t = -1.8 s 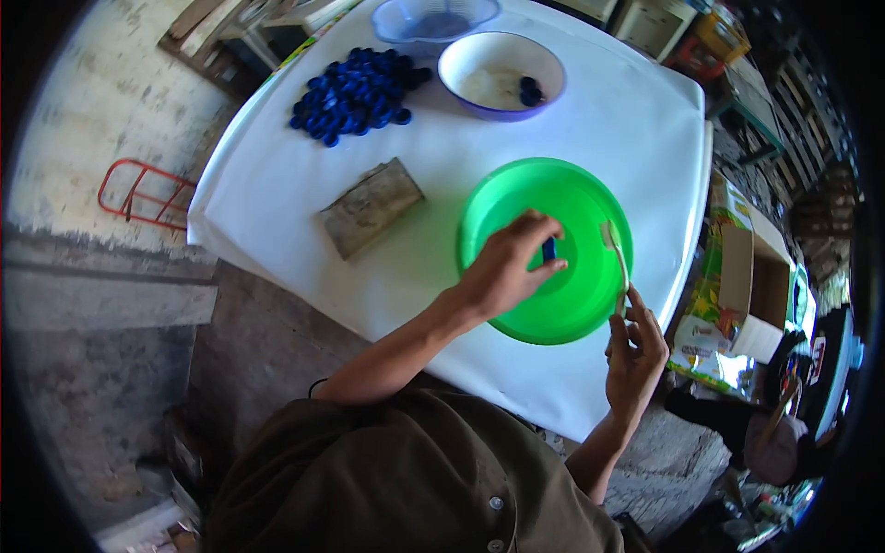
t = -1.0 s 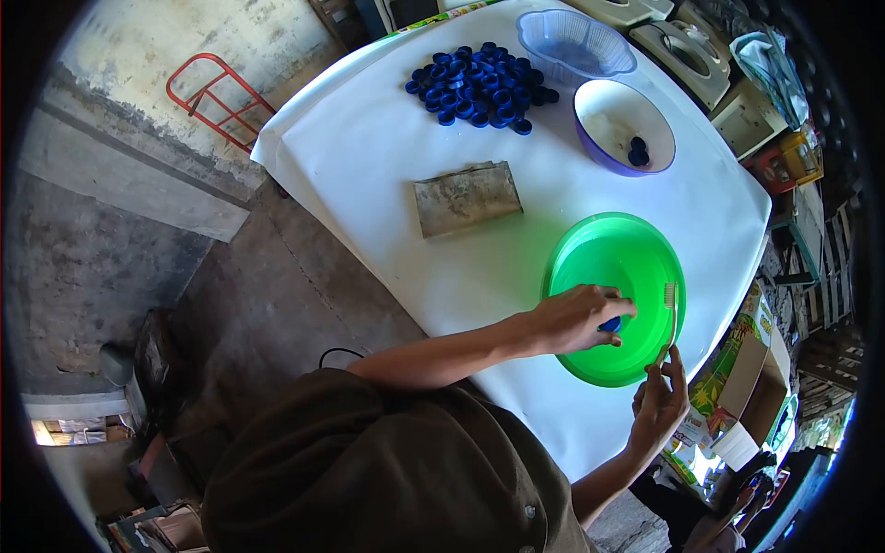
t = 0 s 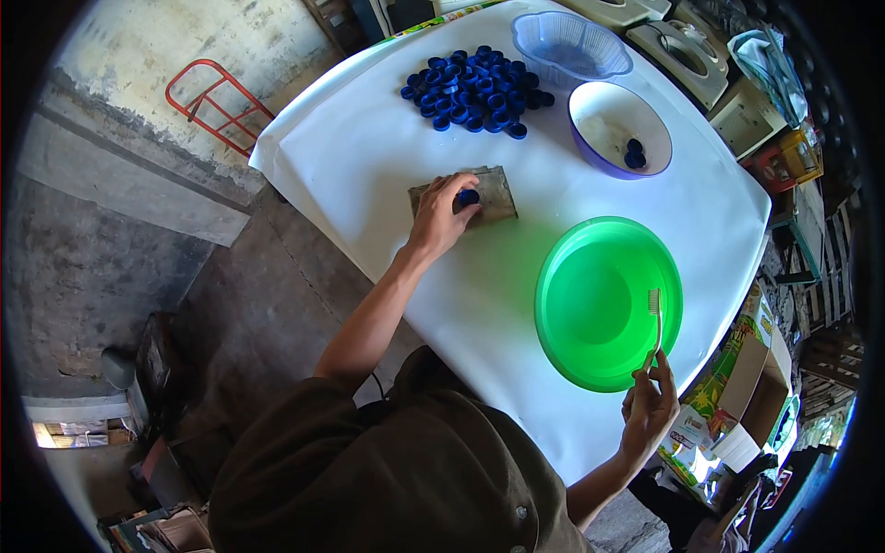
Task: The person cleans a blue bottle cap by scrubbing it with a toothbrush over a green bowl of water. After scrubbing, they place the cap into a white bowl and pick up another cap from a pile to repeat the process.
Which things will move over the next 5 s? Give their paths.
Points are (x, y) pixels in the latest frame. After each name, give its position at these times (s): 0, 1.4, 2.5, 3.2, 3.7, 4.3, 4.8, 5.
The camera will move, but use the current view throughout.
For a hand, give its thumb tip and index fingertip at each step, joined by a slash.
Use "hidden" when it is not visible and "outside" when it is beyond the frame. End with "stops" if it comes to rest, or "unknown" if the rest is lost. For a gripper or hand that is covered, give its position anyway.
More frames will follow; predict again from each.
blue bottle cap: (467, 198) (464, 207) (485, 194) (450, 209) (433, 203) (461, 174) (583, 154) (619, 138)
left hand: (476, 205)/(474, 182) (469, 217)/(465, 199) (487, 202)/(485, 182) (458, 212)/(455, 189) (439, 209)/(433, 193) (438, 167)/(461, 151) (595, 167)/(600, 141) (628, 151)/(620, 139)

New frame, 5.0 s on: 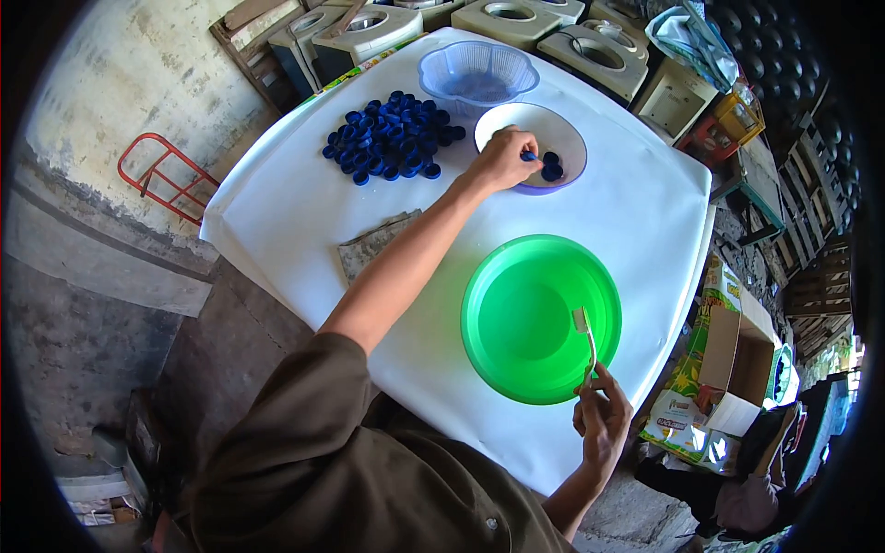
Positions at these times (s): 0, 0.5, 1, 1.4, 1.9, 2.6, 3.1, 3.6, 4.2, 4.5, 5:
green and white toothbrush: (590, 347) (589, 343) (595, 341) (593, 353) (584, 362) (578, 357) (587, 359) (572, 360) (569, 369) (585, 367) (597, 357)
blue bottle cap: hidden hidden hidden (415, 150) (539, 310) (517, 330) (533, 318) (525, 330) (558, 306) (553, 306) (560, 294)
left hand: (539, 167)/(530, 157) (540, 172)/(538, 166) (411, 151)/(394, 144) (426, 151)/(414, 141) (534, 321)/(547, 303) (508, 331)/(520, 319) (527, 325)/(537, 312) (511, 338)/(529, 321) (548, 317)/(567, 295) (547, 319)/(570, 296) (565, 288)/(570, 285)
right hand: (582, 388)/(593, 362) (582, 386)/(591, 361) (585, 387)/(596, 362) (589, 399)/(601, 370) (587, 394)/(593, 374) (583, 388)/(589, 369) (590, 394)/(596, 376) (576, 391)/(579, 374) (575, 397)/(577, 376) (590, 402)/(594, 380) (592, 397)/(606, 373)

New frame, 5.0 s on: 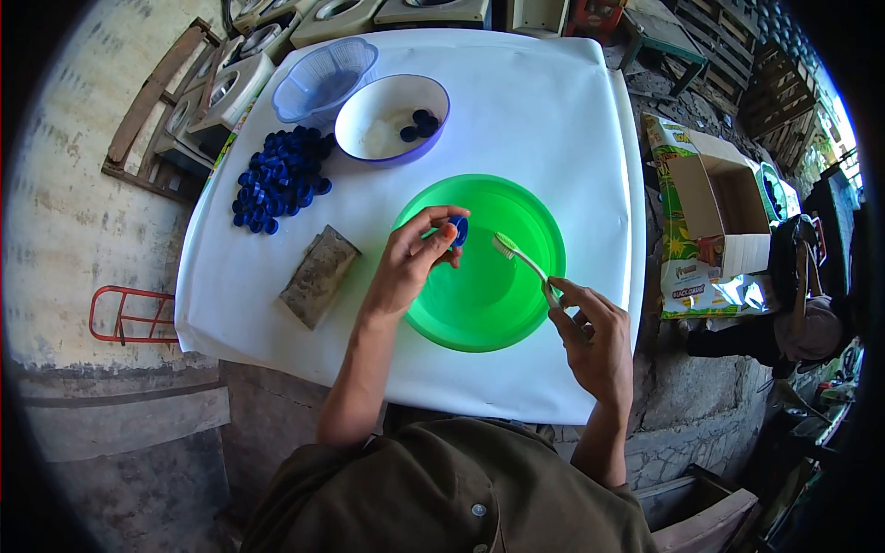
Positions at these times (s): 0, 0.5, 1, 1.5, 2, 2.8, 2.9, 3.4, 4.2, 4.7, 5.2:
green and white toothbrush: (535, 271) (493, 279) (495, 276) (496, 272) (496, 283) (492, 284) (502, 275) (492, 283) (500, 278) (504, 277) (490, 287)
blue bottle cap: (458, 231) (458, 245) (455, 249) (455, 249) (455, 249) (455, 243) (454, 244) (456, 247) (455, 249) stops
left hand: (453, 224)/(467, 218) (443, 219)/(469, 248) (441, 224)/(468, 249) (442, 228)/(466, 245) (439, 229)/(468, 245) (441, 244)/(458, 225) (440, 246)/(458, 225) (442, 245)/(457, 230) (446, 256)/(456, 224) (442, 262)/(454, 230) (437, 258)/(450, 235)
right hand: (553, 313)/(554, 282) (520, 318)/(505, 280) (516, 314)/(506, 273) (518, 311)/(507, 271) (517, 322)/(506, 281) (516, 320)/(507, 279) (520, 318)/(512, 275) (512, 325)/(500, 285) (519, 320)/(509, 279) (517, 320)/(511, 279) (513, 328)/(503, 287)

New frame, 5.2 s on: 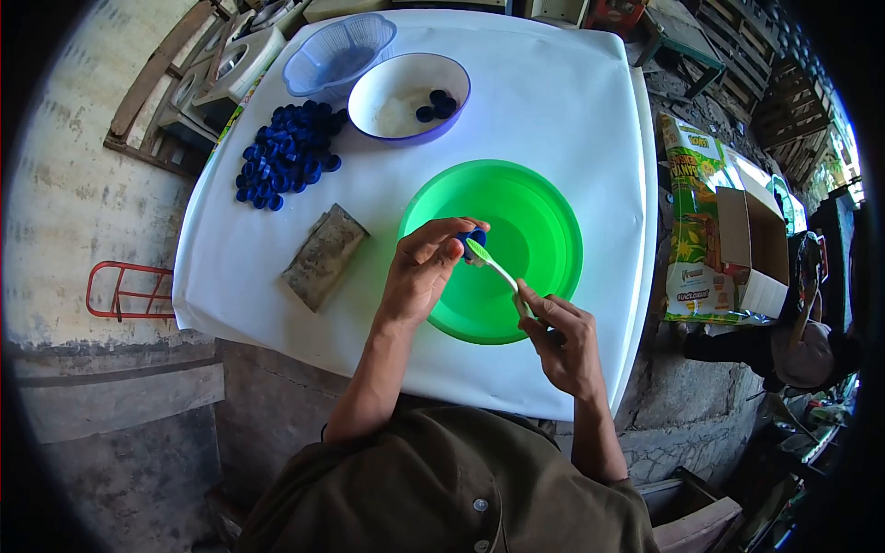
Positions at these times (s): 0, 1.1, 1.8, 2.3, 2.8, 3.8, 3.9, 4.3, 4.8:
green and white toothbrush: (506, 278) (495, 288) (503, 280) (494, 287) (495, 286) (517, 263) (516, 265) (525, 264) (518, 270)
left hand: (455, 246)/(469, 222) (455, 280)/(450, 239) (454, 279)/(449, 241) (446, 274)/(446, 228) (453, 272)/(452, 227) (462, 245)/(471, 209) (470, 240)/(476, 206) (472, 252)/(472, 215) (476, 256)/(474, 227)
right hand: (526, 322)/(520, 280) (505, 344)/(500, 297) (512, 332)/(512, 286) (504, 338)/(500, 290) (509, 334)/(506, 289) (526, 316)/(527, 271) (528, 313)/(529, 270) (537, 310)/(537, 268) (526, 321)/(526, 276)

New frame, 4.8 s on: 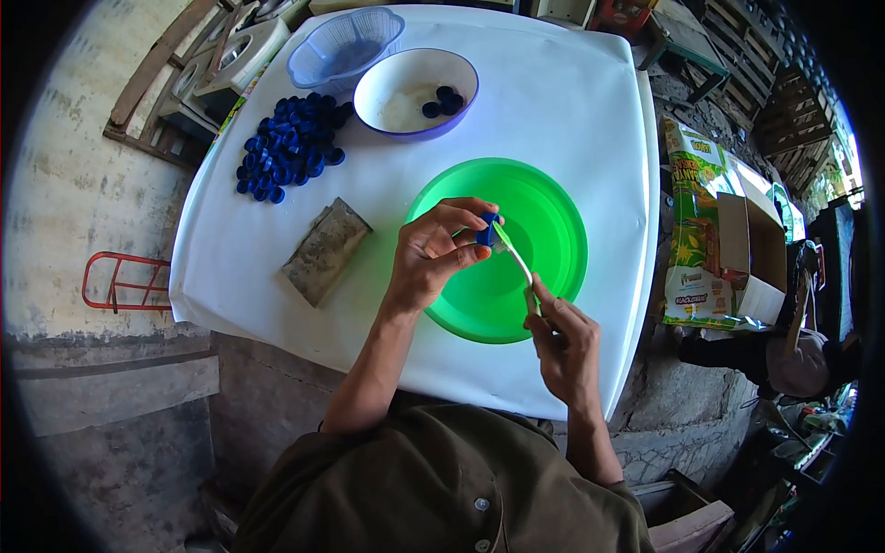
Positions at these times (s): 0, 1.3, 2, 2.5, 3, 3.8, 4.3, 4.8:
green and white toothbrush: (524, 270) (543, 272) (544, 253) (539, 253) (525, 261) stops
blue bottle cap: (488, 229) (484, 258) (492, 224) (489, 224) (480, 219) (489, 235) (494, 238) (487, 229)
left hand: (483, 255)/(483, 226) (481, 271)/(486, 249) (493, 233)/(500, 210) (489, 234)/(495, 209) (483, 230)/(487, 207) (483, 249)/(476, 211) (486, 253)/(486, 225) (478, 239)/(487, 215)
right hand: (531, 320)/(532, 276) (565, 300)/(555, 275) (553, 289)/(556, 264) (542, 292)/(547, 266) (532, 300)/(534, 275) (536, 311)/(538, 286) (533, 307)/(536, 283) (527, 310)/(530, 282)

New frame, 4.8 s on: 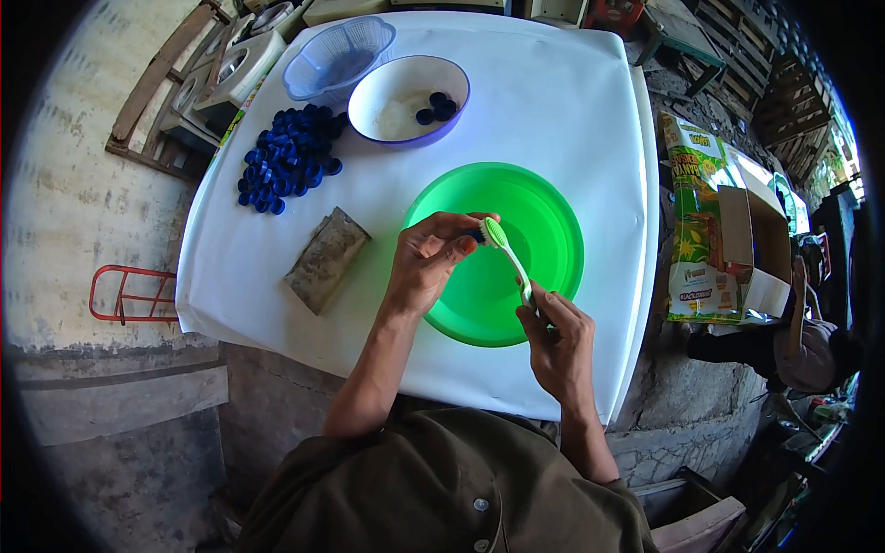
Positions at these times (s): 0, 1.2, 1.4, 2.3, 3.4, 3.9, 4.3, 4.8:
green and white toothbrush: (519, 268) (504, 291) (496, 285) (503, 266) (501, 266) (494, 279) (526, 255) (513, 277)
blue bottle cap: (478, 234) (474, 226) (474, 228) (484, 225) (466, 218) (464, 219) (459, 219) (460, 225)
left hand: (469, 244)/(478, 220) (456, 241)/(468, 205) (449, 236)/(471, 197) (458, 231)/(475, 207) (440, 222)/(459, 187) (437, 222)/(457, 190) (445, 219)/(459, 183) (442, 238)/(468, 201)
right hand: (523, 313)/(525, 284) (504, 316)/(507, 287) (505, 312)/(506, 283) (502, 304)/(507, 277) (501, 305)/(506, 278) (494, 312)/(500, 286) (518, 297)/(522, 273) (507, 316)/(512, 291)

